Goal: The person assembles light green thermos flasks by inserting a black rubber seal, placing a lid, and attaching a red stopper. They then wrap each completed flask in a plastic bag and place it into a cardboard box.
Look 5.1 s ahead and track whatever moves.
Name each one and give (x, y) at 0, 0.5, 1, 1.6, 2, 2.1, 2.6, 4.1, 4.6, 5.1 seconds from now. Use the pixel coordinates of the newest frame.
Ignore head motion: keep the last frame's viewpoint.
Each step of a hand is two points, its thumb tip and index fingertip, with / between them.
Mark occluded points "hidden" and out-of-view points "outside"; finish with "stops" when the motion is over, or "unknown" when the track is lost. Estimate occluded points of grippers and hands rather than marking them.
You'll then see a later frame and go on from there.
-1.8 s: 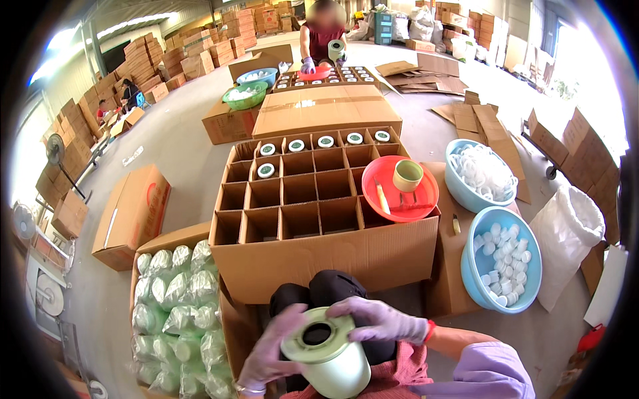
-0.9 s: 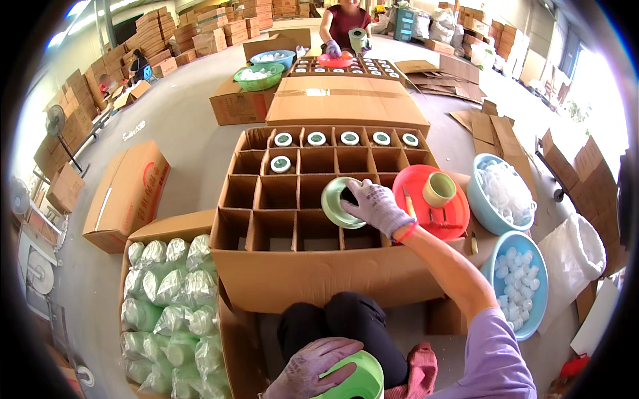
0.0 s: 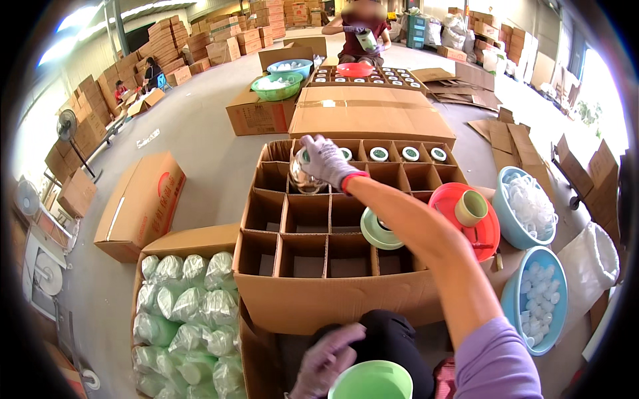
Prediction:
light green thermos body: (371, 384) (371, 384) (371, 384) (371, 384) (371, 384) (371, 384) (371, 384) (378, 339) outside (314, 373)
silver glass flask liner: (307, 170) (374, 334) (381, 382) (374, 383) (360, 387) (358, 392) (345, 370) outside outside hidden
left hand: (345, 350)/(353, 332) (286, 305)/(327, 287) (303, 339)/(319, 312) (292, 350)/(307, 320) (292, 356)/(302, 338) (295, 360)/(296, 338) (280, 349)/(322, 327) (272, 390)/(293, 364) (287, 384)/(313, 373) (265, 380)/(271, 359)
right hand: (303, 161)/(305, 142) (374, 350)/(360, 353) outside (391, 374)/(404, 326) (383, 348)/(408, 291) (391, 338)/(408, 286) outside/(420, 349) (488, 378)/(482, 284) outside outside/(415, 362)

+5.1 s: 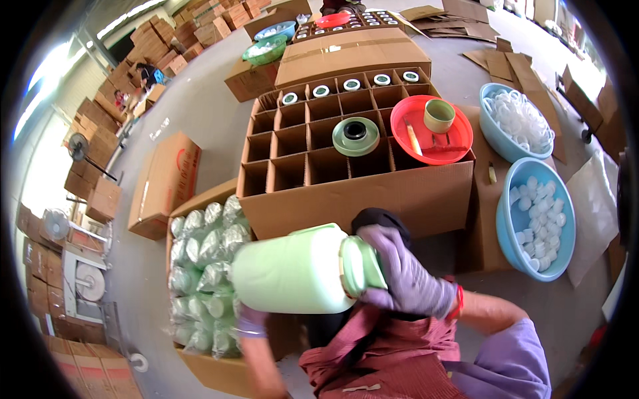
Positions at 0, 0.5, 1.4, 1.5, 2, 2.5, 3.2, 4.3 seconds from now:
light green thermos body: (300, 271) (363, 314) (356, 318) (357, 319) (386, 322) (369, 314) (361, 264) (315, 281)
round green base cap with black center: (355, 136) (349, 139) (345, 280) (346, 281) (392, 286) (399, 278) (416, 241) (343, 265)
left hand: (259, 279)/(266, 263) (361, 299)/(347, 292) (345, 300)/(344, 275) (348, 302)/(346, 279) (340, 298)/(347, 287) (340, 296)/(348, 287) (332, 272)/(333, 256) (261, 270)/(258, 261)
right hand: (357, 300)/(361, 238) (358, 140)/(339, 132) (344, 227)/(340, 223) (329, 250)/(324, 245) (384, 299)/(390, 269) (394, 275)/(372, 255) (391, 222)/(379, 201) (440, 146)/(440, 144)

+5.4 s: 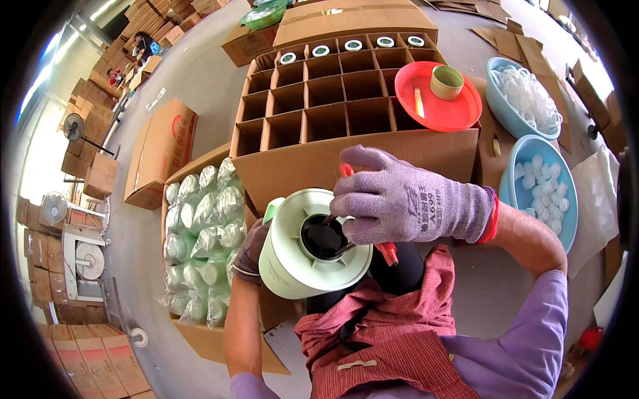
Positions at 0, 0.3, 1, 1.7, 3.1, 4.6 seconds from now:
light green thermos body: (298, 257) (312, 256) (344, 280) (298, 237) (295, 178) (358, 296)
round green base cap with black center: (321, 238) (352, 243) (316, 245) hidden hidden hidden
red T-handled pronged wrench: (367, 214) (360, 236) (469, 118) (458, 116) stops
green cup lid: (446, 82) (446, 82) (446, 82) (446, 82) (451, 81) (355, 250)
left hand: (283, 223)/(293, 220) (286, 233)/(288, 231) (309, 292)/(314, 271) (276, 269)/(287, 257) (287, 226)/(295, 223) (331, 330)/(340, 315)
right hand: (365, 230)/(360, 229) (360, 249)/(358, 229) (444, 108)/(448, 105) (530, 211)/(535, 206) (442, 94)/(454, 84) (360, 255)/(329, 239)

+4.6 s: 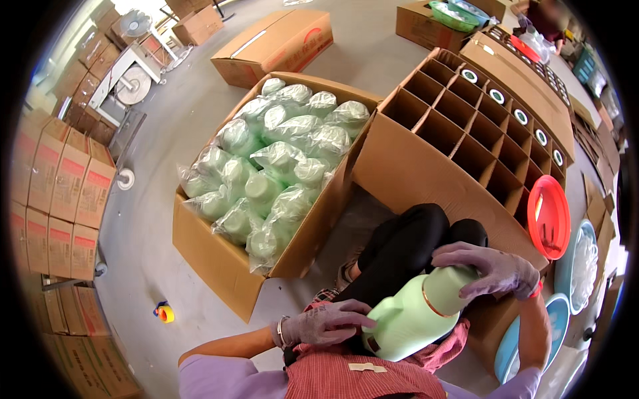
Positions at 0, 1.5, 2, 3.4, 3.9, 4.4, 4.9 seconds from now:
light green thermos body: (409, 321) (414, 305) (414, 305) (344, 298) (231, 157) (253, 150) (261, 137)
green cup lid: (449, 287) (435, 265) (435, 265) hidden hidden (233, 137) (242, 126)
clear plastic bag: (236, 136) (340, 80) (428, 144) (328, 285) (224, 158) (253, 150) (261, 137)
left hand: (353, 330)/(374, 323) (242, 51)/(261, 43) (379, 146)/(384, 133) (313, 303)/(317, 279) (244, 174)/(239, 173) (266, 175)/(260, 175) (348, 122)/(341, 94)
right hand: (457, 296)/(436, 263) (380, 131)/(400, 99) (460, 199)/(468, 185) (393, 334)/(394, 318) (378, 223)/(375, 209) (382, 219)/(384, 208) (433, 153)/(441, 134)

